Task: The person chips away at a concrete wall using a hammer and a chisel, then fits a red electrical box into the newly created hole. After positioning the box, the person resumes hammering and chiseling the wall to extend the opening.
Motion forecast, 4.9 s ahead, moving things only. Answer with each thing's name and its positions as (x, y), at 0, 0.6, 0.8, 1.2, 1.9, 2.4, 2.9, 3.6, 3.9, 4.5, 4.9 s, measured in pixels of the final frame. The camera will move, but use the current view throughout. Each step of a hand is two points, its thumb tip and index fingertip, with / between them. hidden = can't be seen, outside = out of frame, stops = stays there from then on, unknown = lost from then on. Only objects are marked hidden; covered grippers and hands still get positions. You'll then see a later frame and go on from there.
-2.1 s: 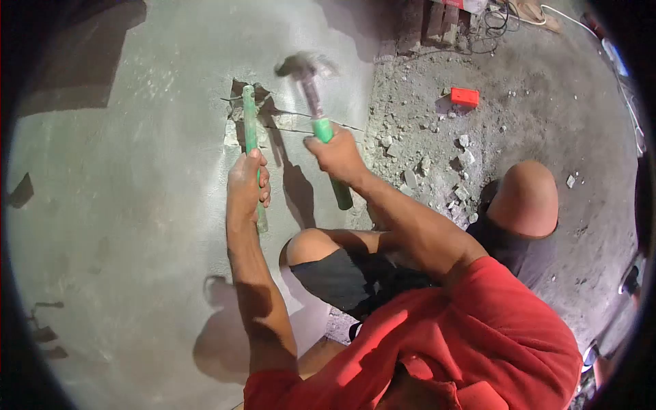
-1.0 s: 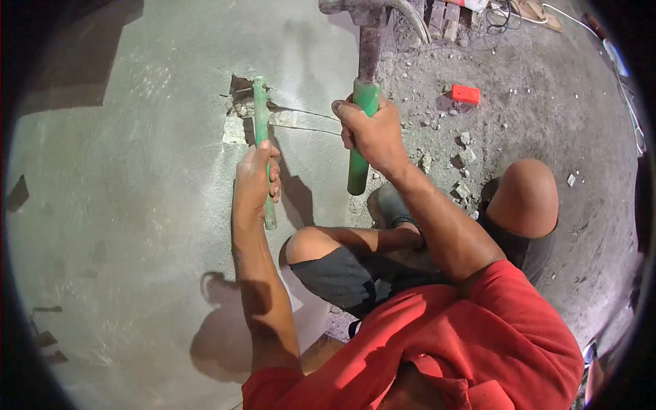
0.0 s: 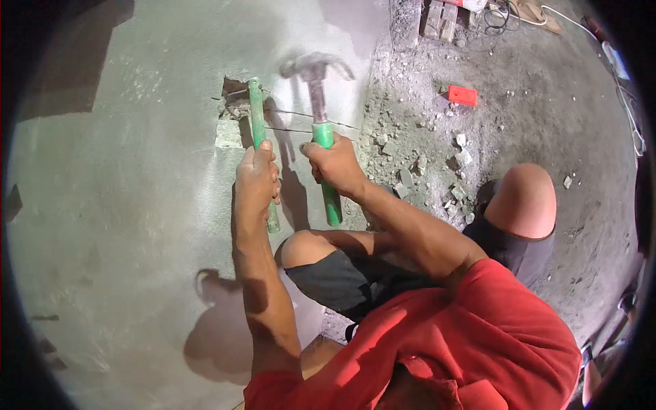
claw hammer with green handle: (323, 135) (320, 129) (362, 101) (360, 95) (363, 102) (378, 114) (368, 122) (343, 133) (350, 108) (357, 124) (377, 111)
chisel with green pipe handle: (262, 154) (269, 149) (270, 148) (271, 146) (277, 162) (261, 164) (269, 156) (264, 158) (264, 157) (253, 170) (272, 169)
left hand: (269, 138)/(275, 157) (274, 128)/(281, 146) (275, 128)/(281, 144) (276, 121)/(282, 138) (284, 148)/(290, 161) (265, 152)/(270, 163) (277, 137)/(277, 149) (272, 139)/(271, 151) (268, 138)/(270, 150) (261, 159)/(266, 160) (278, 158)/(281, 166)
right hand: (304, 145)/(312, 155) (305, 137)/(314, 147) (335, 104)/(340, 116) (334, 101)/(339, 114) (338, 106)/(345, 119) (355, 115)/(362, 130) (344, 120)/(346, 134) (309, 133)/(310, 149) (319, 110)/(324, 125) (335, 131)/(342, 140) (354, 110)/(362, 125)

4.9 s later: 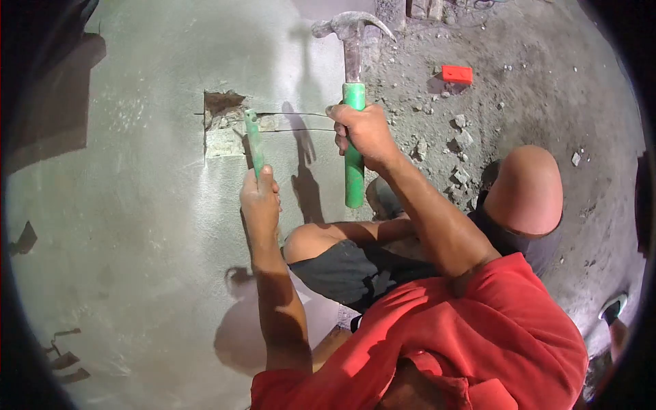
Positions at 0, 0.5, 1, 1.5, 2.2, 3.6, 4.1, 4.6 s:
claw hammer with green handle: (354, 105) (341, 118) (340, 122) (327, 134) (345, 130) (357, 123) (352, 107) (345, 85)
chisel with green pipe handle: (260, 174) (249, 172) (248, 164) (247, 164) (243, 165) (266, 196) (247, 158) (247, 157)
left hand: (264, 163)/(270, 170) (250, 159)/(255, 168) (251, 139)/(256, 151) (250, 137)/(254, 149) (245, 139)/(249, 150) (249, 173)/(263, 162) (241, 124)/(251, 127) (244, 129)/(252, 134)
right hand: (330, 108)/(340, 121) (319, 115)/(328, 130) (346, 101)/(324, 125) (323, 112)/(301, 135) (357, 107)/(330, 127) (363, 93)/(345, 118) (353, 77)/(337, 107) (342, 64)/(326, 99)

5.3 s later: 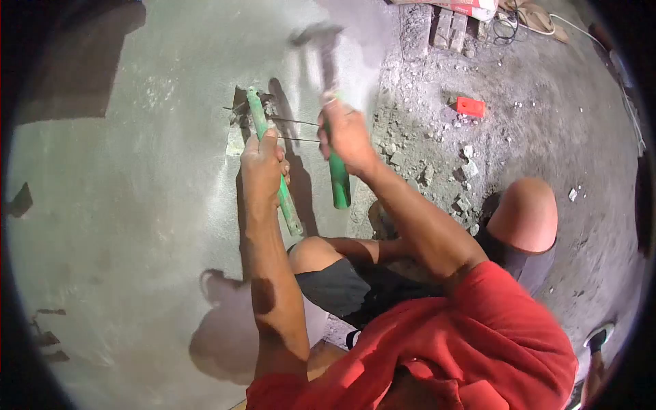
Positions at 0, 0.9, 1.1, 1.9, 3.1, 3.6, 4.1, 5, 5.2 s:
claw hammer with green handle: (333, 115) (355, 104) (314, 146) (557, 150) (574, 177) (573, 172) (474, 191) (317, 171) (333, 179)
chisel with green pipe handle: (273, 160) (268, 161) (267, 164) (276, 160) (315, 188) (317, 191) (305, 190) (297, 189) (296, 187)
left hand: (273, 128)/(279, 138) (269, 129)/(276, 135) (272, 140)/(278, 147) (278, 142)/(291, 150) (300, 159)/(319, 166) (310, 166)/(320, 172) (295, 173)/(305, 174) (281, 170)/(300, 174) (290, 170)/(300, 172)
right hand: (329, 92)/(323, 125) (345, 90)/(335, 120) (310, 133)/(312, 152) (553, 135)/(538, 154) (584, 145)/(569, 161) (576, 142)/(563, 157) (461, 189)/(459, 194) (313, 186)/(335, 171) (314, 191)/(331, 177)

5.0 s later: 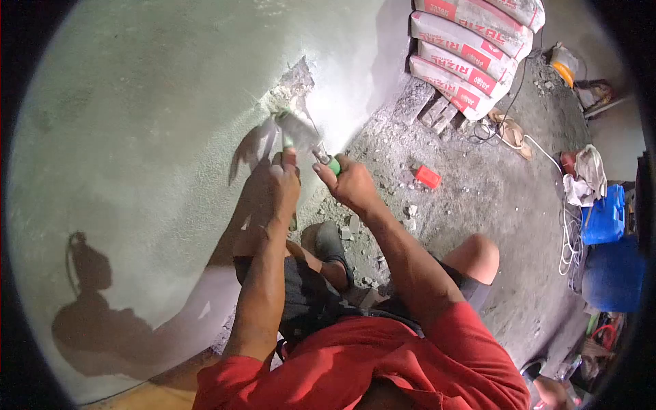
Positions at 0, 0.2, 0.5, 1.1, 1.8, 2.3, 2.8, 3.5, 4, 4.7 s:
claw hammer with green handle: (328, 162) (334, 178) (393, 192) (388, 155) (358, 126) (360, 170) (349, 118) (416, 150) (414, 145) (412, 105)
chisel with green pipe handle: (289, 172) (287, 171) (298, 148) (294, 120) (303, 128) (301, 128) (300, 129) (307, 131) (298, 120) (302, 119)
left hand: (290, 146)/(295, 161) (295, 151)/(293, 160) (313, 136)/(295, 137) (305, 100)/(305, 121) (307, 108)/(313, 129) (311, 104)/(306, 114) (306, 104)/(307, 124) (322, 122)/(310, 135) (312, 104)/(300, 121) (314, 103)/(305, 119)
right hand: (323, 172)/(338, 170) (329, 174)/(337, 172) (386, 184)/(384, 195) (404, 173)/(390, 180) (347, 128)/(353, 138) (399, 168)/(385, 183) (356, 115)/(356, 133) (402, 148)/(383, 165) (393, 150)/(374, 167) (368, 170)/(369, 159)

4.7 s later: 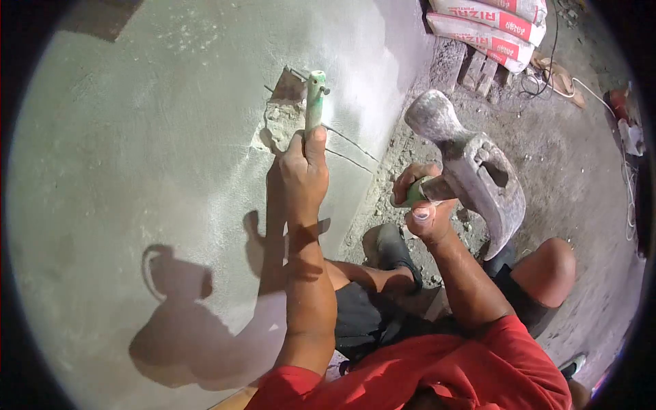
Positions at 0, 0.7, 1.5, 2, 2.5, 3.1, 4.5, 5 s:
claw hammer with green handle: (436, 188) (375, 143) (396, 132) (453, 195) (456, 214) stops
chisel with green pipe handle: (312, 147) (308, 142) (310, 139) (355, 169) (376, 159) (340, 266) (334, 264) (334, 263)
red electrical box: (484, 153) (484, 153) (484, 153) (484, 153) (485, 152) (301, 132) (254, 139) (256, 138)
left hand: (317, 126)/(318, 142) (310, 123)/(316, 133) (316, 117)/(310, 130) (357, 146)/(367, 162) (388, 145)/(383, 160) (342, 246)/(349, 250) stops
right hand: (405, 208)/(407, 178) (359, 153)/(371, 145) (375, 138)/(385, 144) (439, 189)/(449, 201) (481, 156)/(489, 158) (315, 107)/(331, 111) (267, 120)/(272, 115) (266, 117)/(270, 117)

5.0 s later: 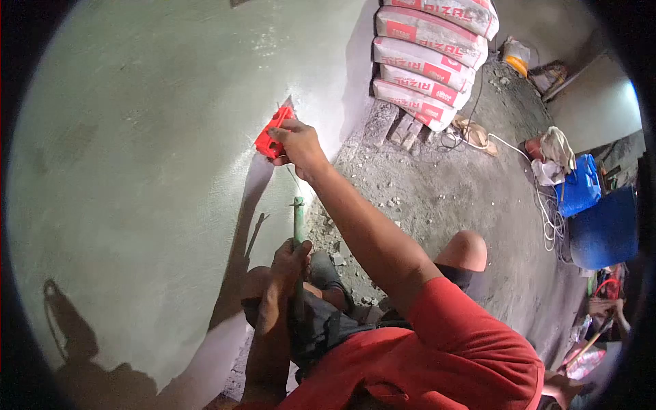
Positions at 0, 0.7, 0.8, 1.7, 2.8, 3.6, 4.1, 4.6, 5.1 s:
claw hammer with green handle: (381, 239) (381, 239) (381, 239) (381, 239) (378, 172) (348, 158) (377, 173) (391, 172) (377, 161)
chisel with green pipe handle: (298, 256) (305, 260) (307, 258) (308, 245) (295, 207) (292, 205) (294, 219) (297, 201) (299, 194)
red electrical box: (276, 133) (281, 129) (282, 128) (402, 197) (415, 206) stops
left hand: (309, 239)/(308, 247) (316, 239)/(311, 248) (318, 237)/(313, 249) (315, 230)/(314, 227) (290, 185)/(298, 200) (286, 188)/(298, 201) (298, 200)/(285, 207) (302, 183)/(302, 194) (297, 169)/(302, 182)
right hand: (271, 126)/(270, 128) (270, 124)/(268, 130) (270, 123)/(270, 129) (400, 186)/(401, 191) (369, 177)/(366, 185) (336, 173)/(351, 172) (362, 172)/(364, 180) (384, 172)/(378, 184) (360, 164)/(353, 171)

